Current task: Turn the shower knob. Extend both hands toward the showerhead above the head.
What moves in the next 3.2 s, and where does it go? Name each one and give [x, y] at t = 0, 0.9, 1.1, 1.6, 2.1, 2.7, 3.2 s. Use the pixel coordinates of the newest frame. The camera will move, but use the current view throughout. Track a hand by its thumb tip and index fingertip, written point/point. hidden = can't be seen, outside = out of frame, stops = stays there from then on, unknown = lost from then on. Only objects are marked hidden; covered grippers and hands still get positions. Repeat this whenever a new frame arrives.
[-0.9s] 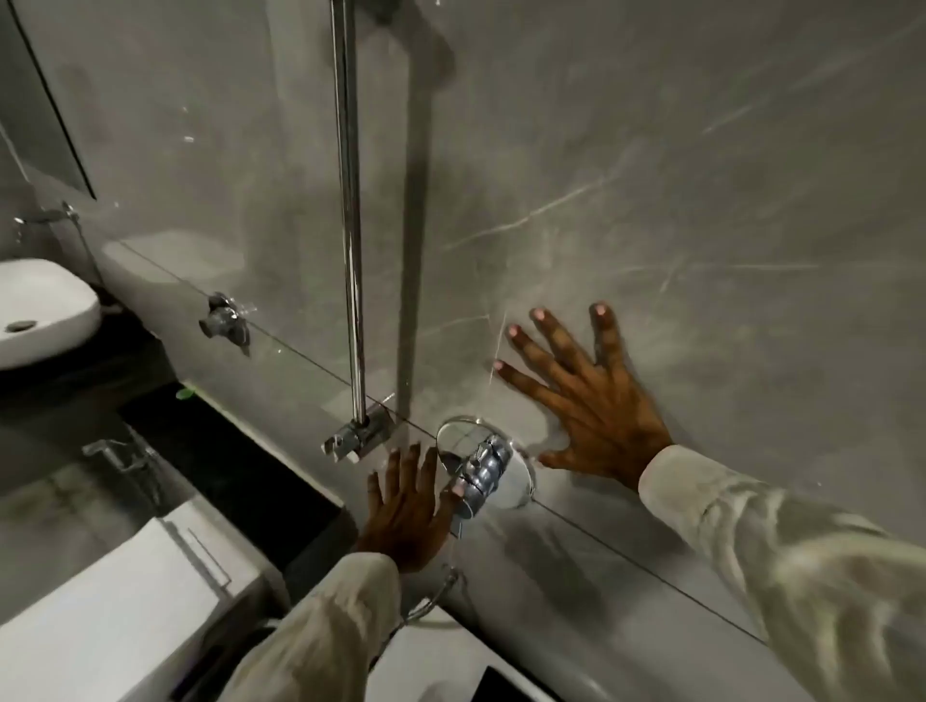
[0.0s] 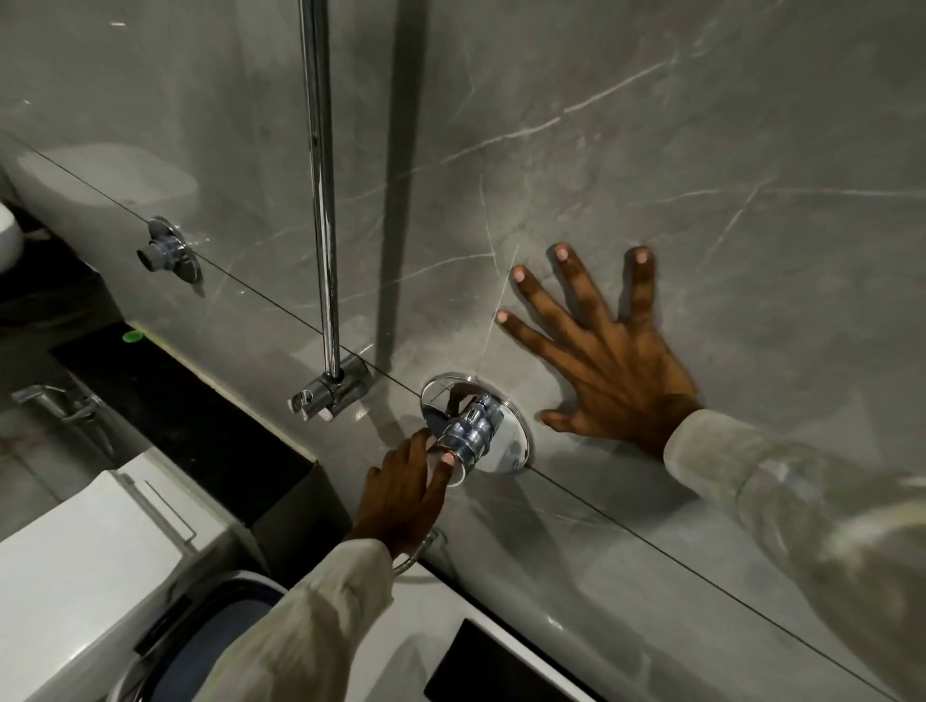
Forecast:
chrome shower mixer knob: [463, 439] [466, 431] [470, 430] [456, 466] hidden hidden hidden
left hand: [447, 455]/[433, 437] [463, 457]/[476, 415] [469, 445]/[475, 420] [410, 475]/[382, 365] unknown
right hand: [542, 412]/[508, 298] [537, 412]/[507, 300] [537, 410]/[508, 299] [478, 436]/[459, 296] outside unknown

